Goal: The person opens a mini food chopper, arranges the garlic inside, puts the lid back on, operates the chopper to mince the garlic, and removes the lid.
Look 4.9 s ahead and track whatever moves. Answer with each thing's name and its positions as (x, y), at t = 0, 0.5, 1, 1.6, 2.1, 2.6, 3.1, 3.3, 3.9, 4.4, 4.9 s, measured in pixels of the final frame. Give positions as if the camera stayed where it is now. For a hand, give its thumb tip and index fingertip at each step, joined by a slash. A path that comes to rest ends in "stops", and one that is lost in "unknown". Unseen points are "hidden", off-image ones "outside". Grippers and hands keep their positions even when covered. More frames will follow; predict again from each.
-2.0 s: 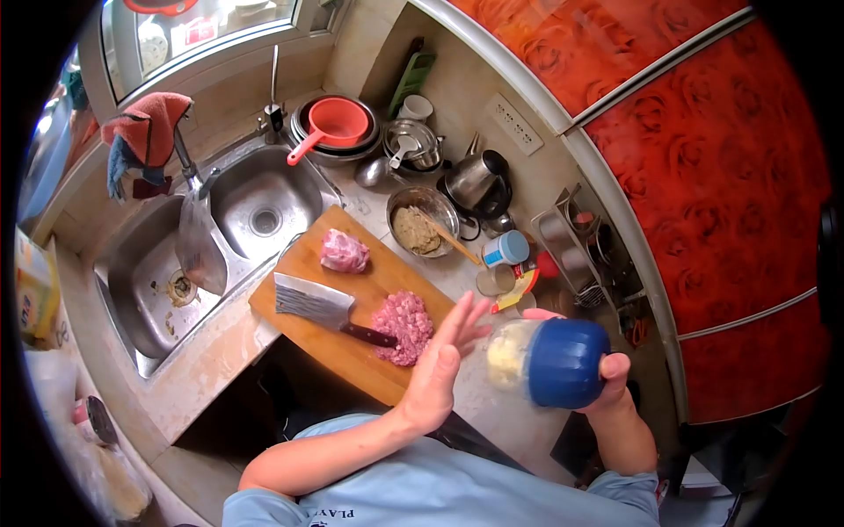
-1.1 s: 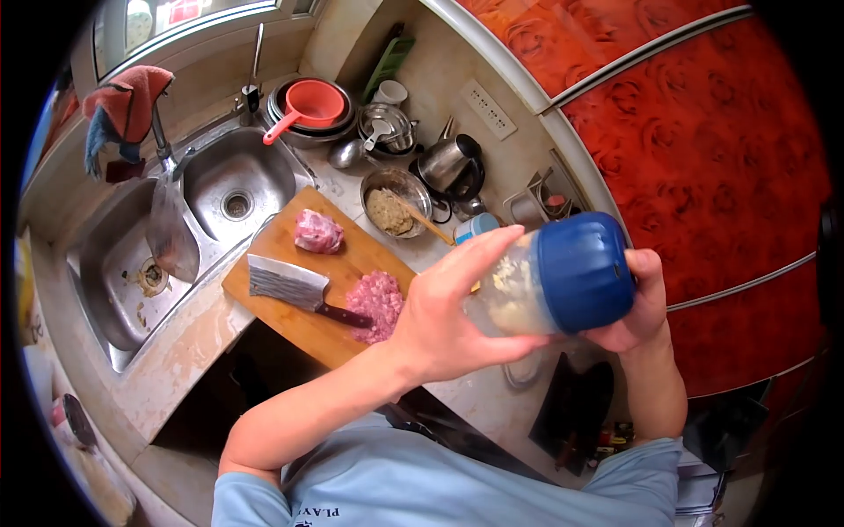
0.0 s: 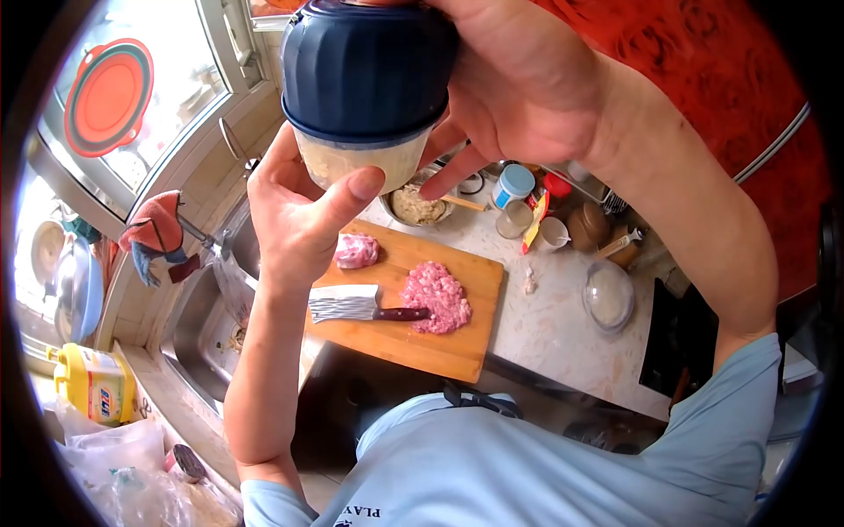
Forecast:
blue chopper motor lid: (369, 72) (424, 117) (545, 262) (599, 278) (588, 300) (573, 314) (568, 318) (569, 319) stops
clear chopper cup with garlic: (359, 158) (405, 196) (510, 286) (545, 304) (543, 319) (531, 328) (535, 321) stops
chopper blade with white shaft: hidden hidden hidden (548, 306) (546, 321) (538, 329) (537, 327) stops
left hand: (382, 179)/(349, 111) (446, 210)/(385, 124) (535, 307)/(518, 243) (556, 339)/(541, 271) (549, 343)/(540, 294) (529, 347)/(521, 304) (548, 318)/(550, 300) (551, 319)/(552, 306) (528, 317)/(527, 310) (528, 335)/(532, 329) (577, 345)/(573, 288)
right hand: outside/(322, 99) (439, 54)/(406, 103) (536, 296)/(543, 223) (588, 301)/(592, 248) (576, 314)/(586, 281) (566, 317)/(574, 299) (562, 320)/(569, 304) (563, 321)/(569, 305) (566, 323)/(573, 306) (593, 312)/(568, 307) (595, 315)/(561, 309)

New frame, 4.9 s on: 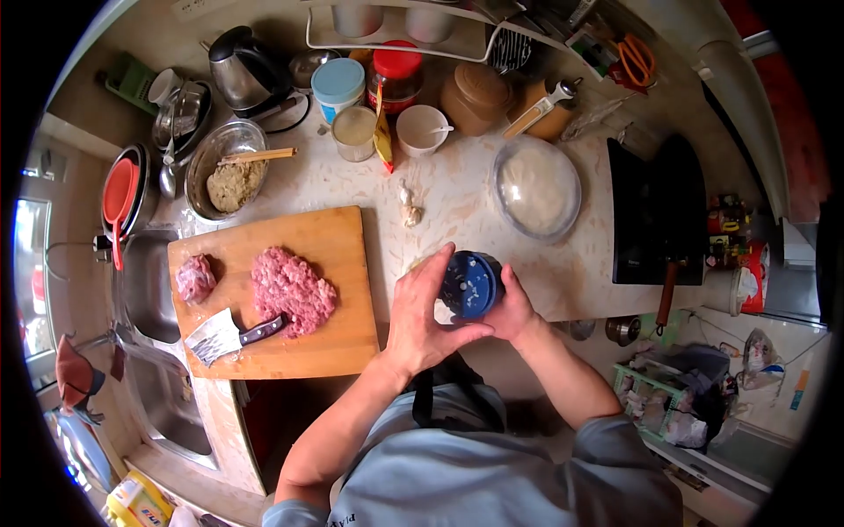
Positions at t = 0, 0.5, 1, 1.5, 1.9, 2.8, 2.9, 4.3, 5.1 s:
blue chopper motor lid: (472, 285) (457, 290) (329, 221) (310, 232) stops
chopper blade with white shaft: (429, 277) (429, 277) (429, 277) (428, 274) (434, 275) (447, 278) (451, 281) (465, 279) (444, 293)
left hand: (484, 327)/(447, 244) (468, 326)/(449, 250) (345, 240)/(314, 182) (338, 250)/(306, 191) (369, 314)/(349, 282) (415, 290)/(413, 294) (421, 280)/(418, 282) (416, 290)/(415, 278) (433, 303)/(432, 289)
right hand: (508, 264)/(451, 261) (488, 270)/(438, 267) (394, 192)/(405, 182) (435, 287)/(441, 284) (424, 277)/(424, 277) (462, 265)/(460, 269) (467, 267)/(466, 276) (477, 267)/(476, 270) (462, 276)/(460, 282)

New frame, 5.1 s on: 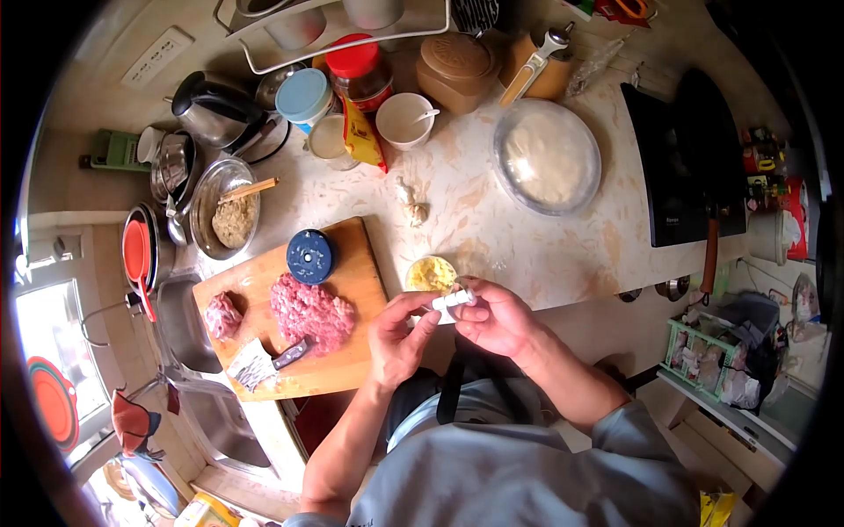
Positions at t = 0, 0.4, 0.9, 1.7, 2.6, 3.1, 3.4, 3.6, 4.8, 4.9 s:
blue chopper motor lid: (310, 256) (310, 256) (310, 256) (310, 256) (310, 256) (311, 256) (313, 255) (315, 253) (316, 416) (312, 423)
clear chopper cup with garlic: (430, 278) (430, 278) (430, 278) (437, 278) (429, 278) (428, 296) (428, 307) (402, 341) (301, 411) (304, 412)
chopper blade with white shaft: (451, 303) (428, 287) (438, 279) hidden (429, 280) (428, 297) (427, 307) (402, 343) (301, 411) (305, 411)
left hand: (440, 315)/(438, 299) (414, 309)/(416, 297) (434, 291)/(436, 281) (433, 290)/(437, 278) (438, 320)/(400, 280) (454, 291)/(420, 261) (447, 322)/(401, 287) (425, 354)/(376, 321) (339, 418)/(265, 388) (343, 418)/(271, 390)
right hand: (468, 282)/(466, 290) (469, 294)/(466, 287) (465, 285)/(466, 269) (457, 286)/(458, 274) (448, 271)/(456, 245) (328, 279)/(303, 227) (320, 283)/(298, 233) (327, 288)/(299, 225) (349, 444)/(267, 396) (344, 447)/(264, 407)

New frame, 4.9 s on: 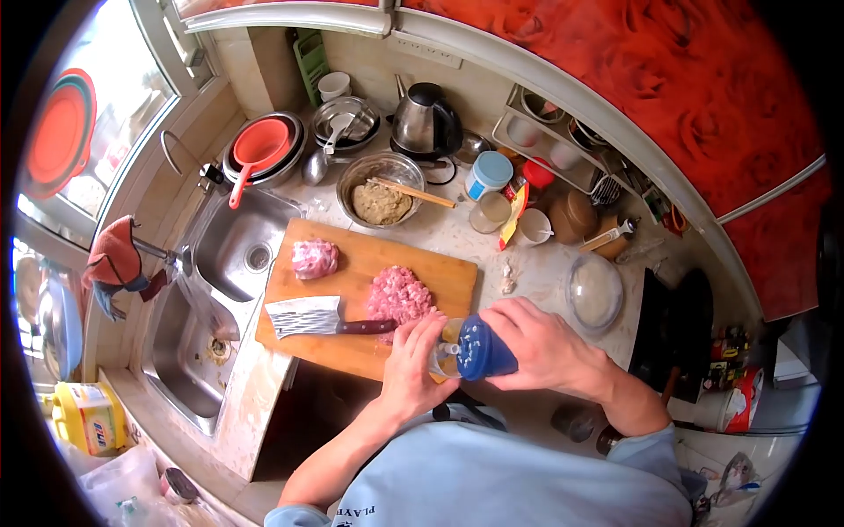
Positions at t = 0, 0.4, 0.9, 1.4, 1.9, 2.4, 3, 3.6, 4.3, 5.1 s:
blue chopper motor lid: (484, 348) (472, 361) (462, 365) (458, 366) (456, 345) (442, 337) (444, 330) (451, 323) (503, 244) (490, 340)
clear chopper cup with garlic: (447, 350) (448, 367) (446, 372) (439, 375) (414, 361) hidden hidden (400, 352) (448, 271) hidden
left hand: (452, 375)/(445, 319) (462, 386)/(457, 327) (472, 391)/(441, 317) (464, 391)/(429, 308) (456, 381)/(417, 312) (453, 373)/(398, 303) (457, 364)/(400, 297) (453, 384)/(366, 266) (404, 404)/(395, 368) (494, 337)/(479, 320)
right hand: (495, 373)/(488, 312) (477, 388)/(465, 333) (476, 391)/(455, 341) (474, 378)/(441, 348) (468, 329)/(455, 278) (453, 333)/(426, 312) (451, 328)/(419, 309) (463, 319)/(422, 291) (528, 214)/(467, 209) (489, 341)/(504, 317)

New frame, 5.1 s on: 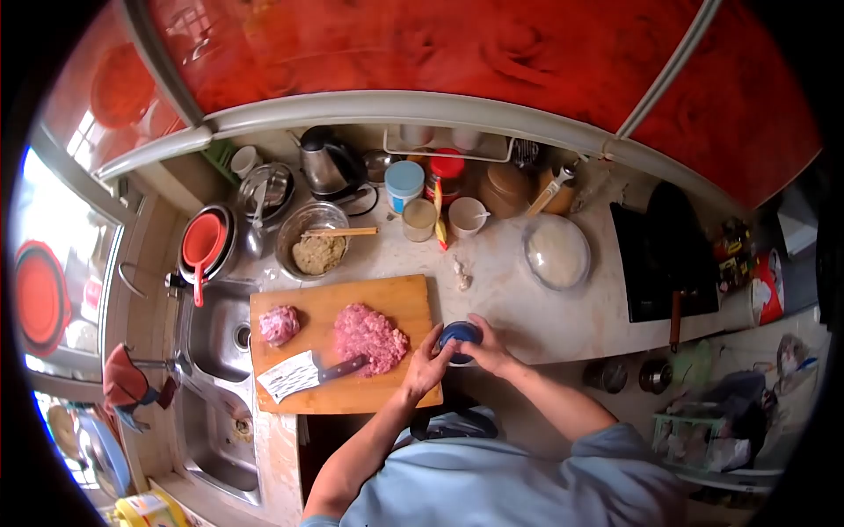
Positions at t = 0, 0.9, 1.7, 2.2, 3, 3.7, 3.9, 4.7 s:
blue chopper motor lid: (460, 341) (468, 327) (471, 323) (473, 324) (474, 323) (477, 323) stops
left hand: (453, 340)/(440, 327) (464, 322)/(451, 313) (358, 468)/(361, 467) (397, 486)/(402, 488) (387, 483)/(391, 485) (390, 473)/(397, 476) (407, 459)/(401, 468) unknown
right hand: (456, 344)/(468, 314) (468, 323)/(479, 302) (470, 323)/(491, 301) (470, 323)/(492, 311) (472, 321)/(495, 317) (477, 320)/(494, 322) (486, 319)/(496, 323) (486, 322)/(489, 324)

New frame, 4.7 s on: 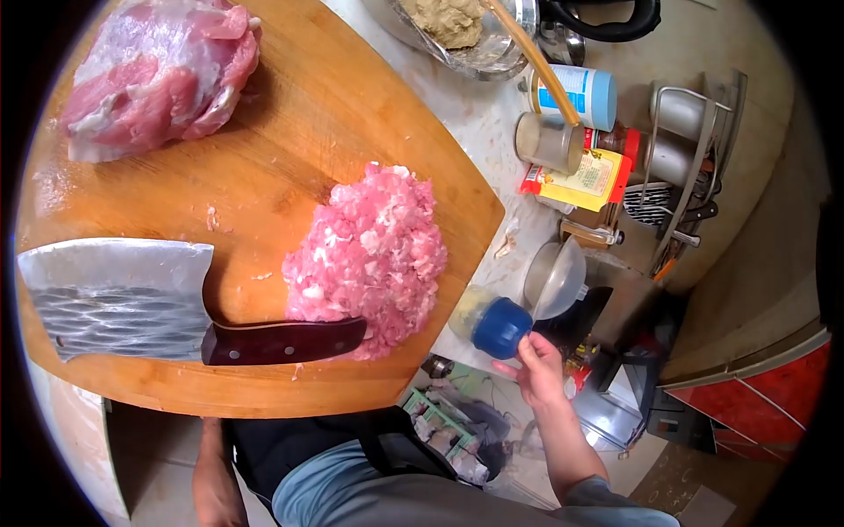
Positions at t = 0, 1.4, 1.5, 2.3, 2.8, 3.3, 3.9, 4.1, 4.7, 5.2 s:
blue chopper motor lid: (501, 328) (503, 328) (503, 328) (503, 327) (504, 327) (504, 326) (503, 326) (502, 326) (494, 321) (487, 316)

